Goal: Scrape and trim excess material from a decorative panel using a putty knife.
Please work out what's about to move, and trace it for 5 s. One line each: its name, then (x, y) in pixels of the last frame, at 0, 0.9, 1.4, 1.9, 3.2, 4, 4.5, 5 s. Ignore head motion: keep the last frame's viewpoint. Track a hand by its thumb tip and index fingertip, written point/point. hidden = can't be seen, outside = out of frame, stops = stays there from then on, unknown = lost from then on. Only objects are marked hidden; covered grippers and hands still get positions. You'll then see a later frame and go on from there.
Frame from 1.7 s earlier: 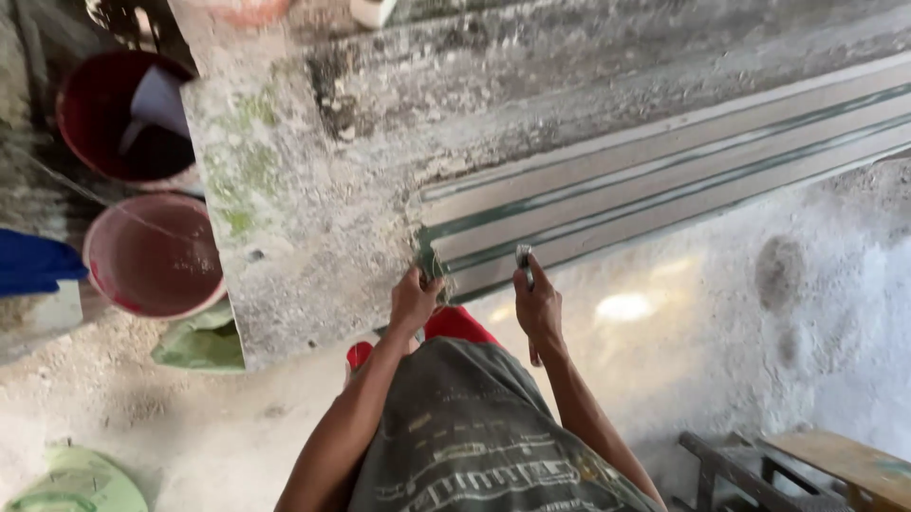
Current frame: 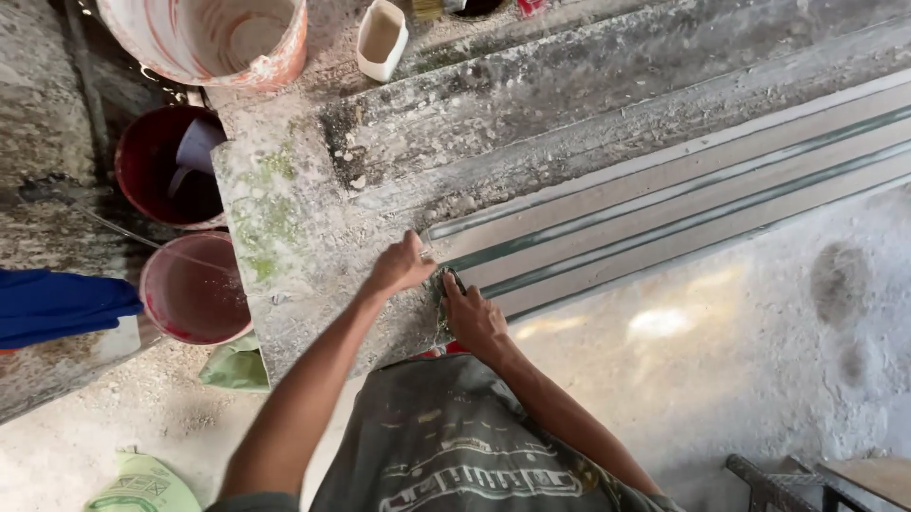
putty knife with reddish handle: (457, 284) (454, 284) (451, 251) (452, 278) (455, 276) (442, 255) (451, 273) (447, 251)
left hand: (426, 264)/(417, 258) (422, 264)/(414, 278) (446, 240)/(442, 228) (466, 231)/(455, 234) (435, 269)/(438, 276) (450, 291)/(452, 288) (440, 286)/(443, 290) (459, 312)/(451, 294)
right hand: (442, 301)/(445, 276) (444, 299)/(444, 274) (433, 267)/(437, 248) (445, 297)/(448, 274) (444, 285)/(451, 269) (436, 271)/(441, 251) (443, 272)/(447, 264) (433, 272)/(441, 257)

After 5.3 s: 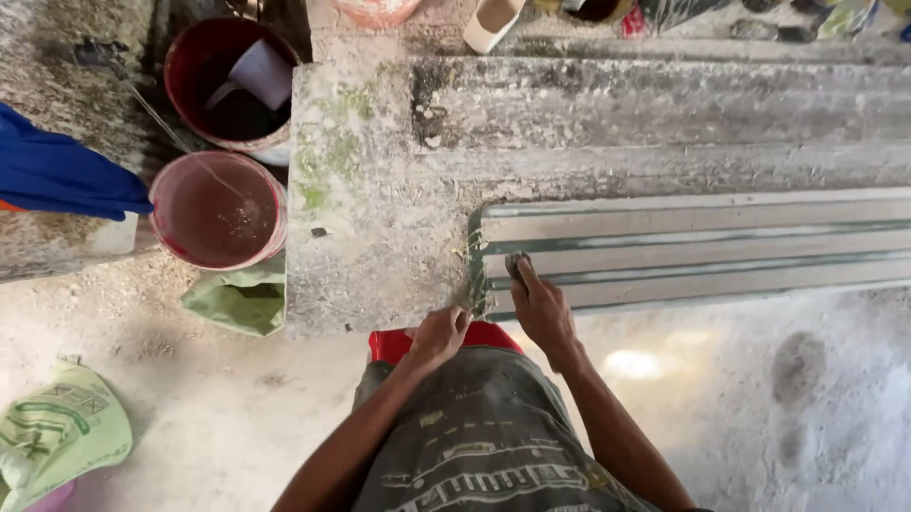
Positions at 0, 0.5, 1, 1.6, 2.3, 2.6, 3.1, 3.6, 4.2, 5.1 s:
putty knife with reddish handle: (520, 270) (482, 297) (480, 306) (484, 289) (484, 284) (469, 332) (458, 314) (465, 339) (444, 278) (412, 248)
left hand: (466, 319)/(460, 314) (495, 281)/(491, 278) (492, 267)/(463, 244) (499, 252)/(492, 250) (492, 251)/(484, 249) (505, 246)/(499, 248) (494, 236)/(491, 243) (454, 265)/(453, 255) (368, 340)/(363, 326) (359, 348)/(353, 333)
right hand: (505, 288)/(508, 266) (468, 314)/(473, 291) (469, 318)/(479, 291) (467, 298)/(475, 279) (473, 305)/(477, 292) (462, 335)/(461, 331) (449, 323)/(459, 295) (454, 338)/(459, 324) (426, 264)/(435, 255) (398, 251)/(403, 233)

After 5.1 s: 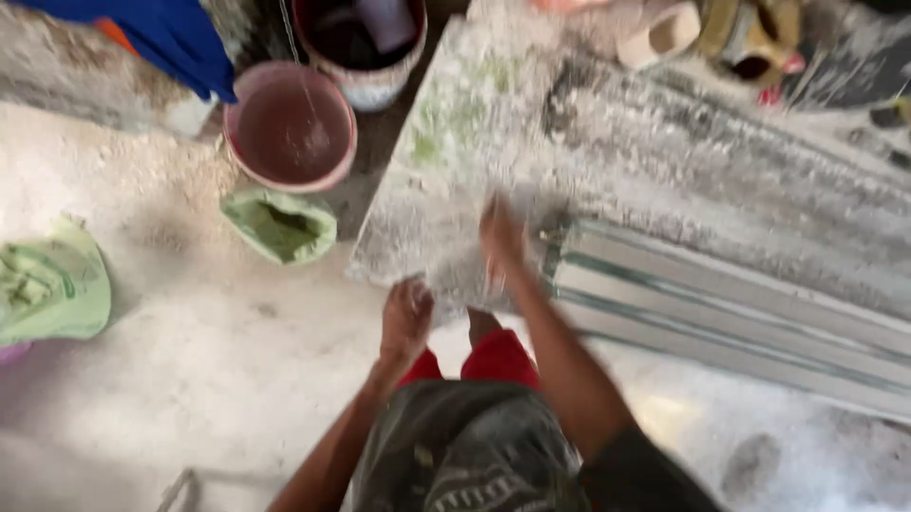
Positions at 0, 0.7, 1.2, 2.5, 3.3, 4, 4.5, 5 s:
putty knife with reddish handle: (495, 228) (492, 235) (629, 386) (579, 346) (595, 364) (630, 399) (557, 367) (566, 383)
left hand: (429, 303)/(426, 287) (453, 291)/(449, 304) (547, 307)/(527, 308) (543, 289)/(542, 302) (581, 312)/(556, 300) (517, 324)/(501, 335) (614, 316)/(631, 290) (631, 344)/(650, 306)
right hand: (483, 225)/(491, 210) (481, 253)/(488, 230) (614, 379)/(613, 368) (574, 360)/(569, 341) (591, 369)/(586, 349) (631, 393)/(622, 379) (580, 364)/(564, 358) (584, 380)/(573, 375)

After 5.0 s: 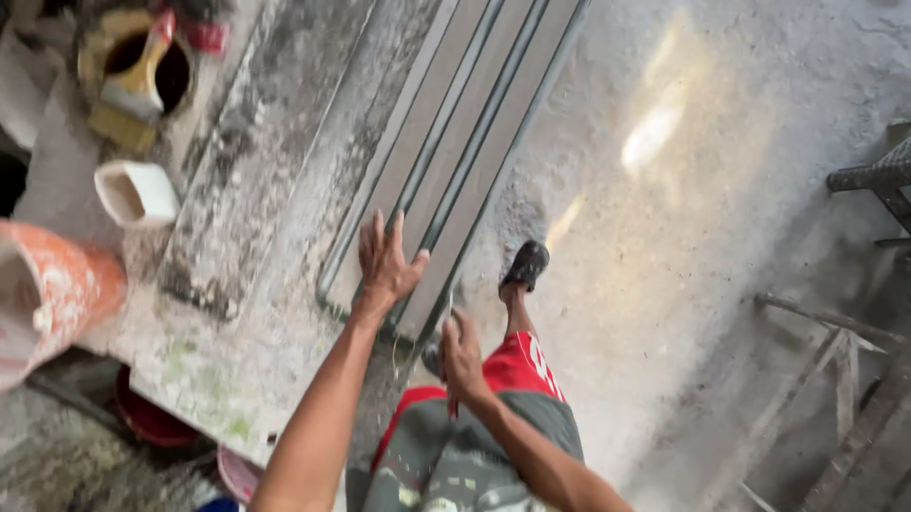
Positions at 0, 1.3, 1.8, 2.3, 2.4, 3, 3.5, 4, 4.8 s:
putty knife with reddish handle: (453, 327) (571, 119) outside outside outside outside outside outside outside
left hand: (425, 257)/(398, 217) (502, 87)/(440, 46) (447, 166)/(391, 115) (438, 52)/outside outside outside outside outside outside
right hand: (455, 308)/(454, 310) (566, 98)/(554, 108) outside outside outside outside outside outside outside

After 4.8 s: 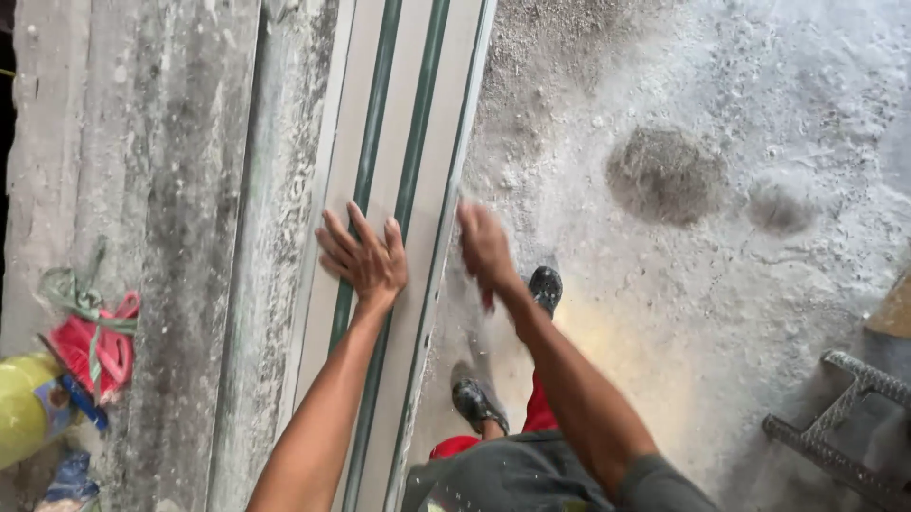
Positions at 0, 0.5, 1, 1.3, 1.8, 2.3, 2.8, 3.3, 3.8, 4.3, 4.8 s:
putty knife with reddish handle: (468, 228) (488, 143) (570, 54) (587, 77) (620, 210) (683, 213) (690, 197) (626, 150) (608, 103) (521, 100) (519, 164)
left hand: (392, 223)/(351, 203) (392, 220)/(348, 198) (419, 268)/(375, 240) (412, 316)/(372, 287) (540, 220)/(495, 189) (590, 177)/(557, 151) (617, 195)/(587, 171) (633, 180)/(599, 167) (604, 182)/(574, 187) (640, 261)/(641, 312) (663, 224)/(665, 263)
right hand: (460, 207)/(460, 228) (483, 117)/(480, 140) (568, 25)/(568, 49) (580, 41)/(571, 77) (610, 184)/(598, 192) (678, 208)/(689, 244) (685, 195)/(683, 219) (627, 155)/(614, 160) (610, 115)/(601, 115) (534, 110)/(517, 83) (522, 168)/(514, 159)

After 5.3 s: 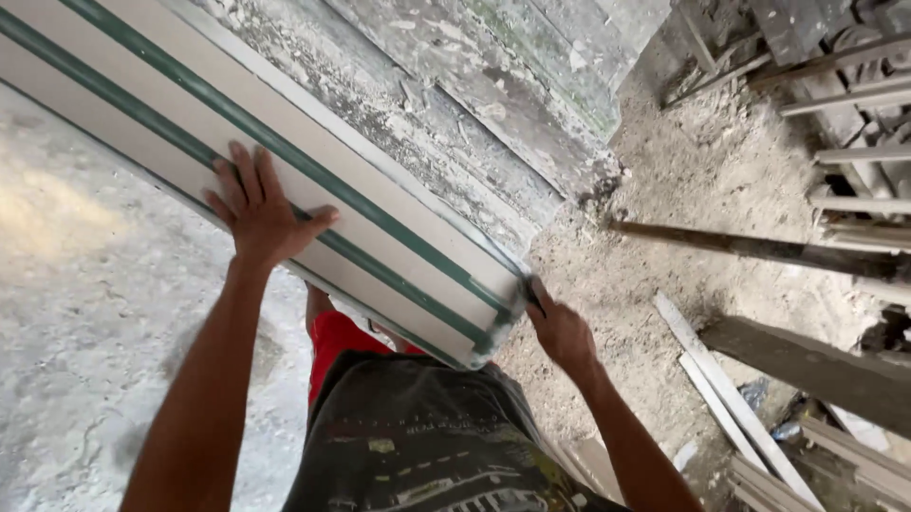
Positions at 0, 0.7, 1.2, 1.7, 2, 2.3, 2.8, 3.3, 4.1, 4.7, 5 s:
putty knife with reddish handle: (532, 296) (488, 239) (501, 257) (396, 161) (391, 160) outside outside (366, 128) outside outside outside
left hand: (339, 210)/(266, 150) (366, 229)/(292, 168) (309, 176)/(225, 114) (344, 212)/(262, 128) (345, 231)/(282, 150) (345, 247)/(298, 159) (307, 294)/(337, 251) outside outside outside outside
right hand: (524, 305)/(531, 280) (487, 255)/(489, 232) (494, 274)/(500, 250) (386, 179)/(399, 159) (375, 178)/(402, 174) outside outside (340, 136)/(374, 147) outside outside outside

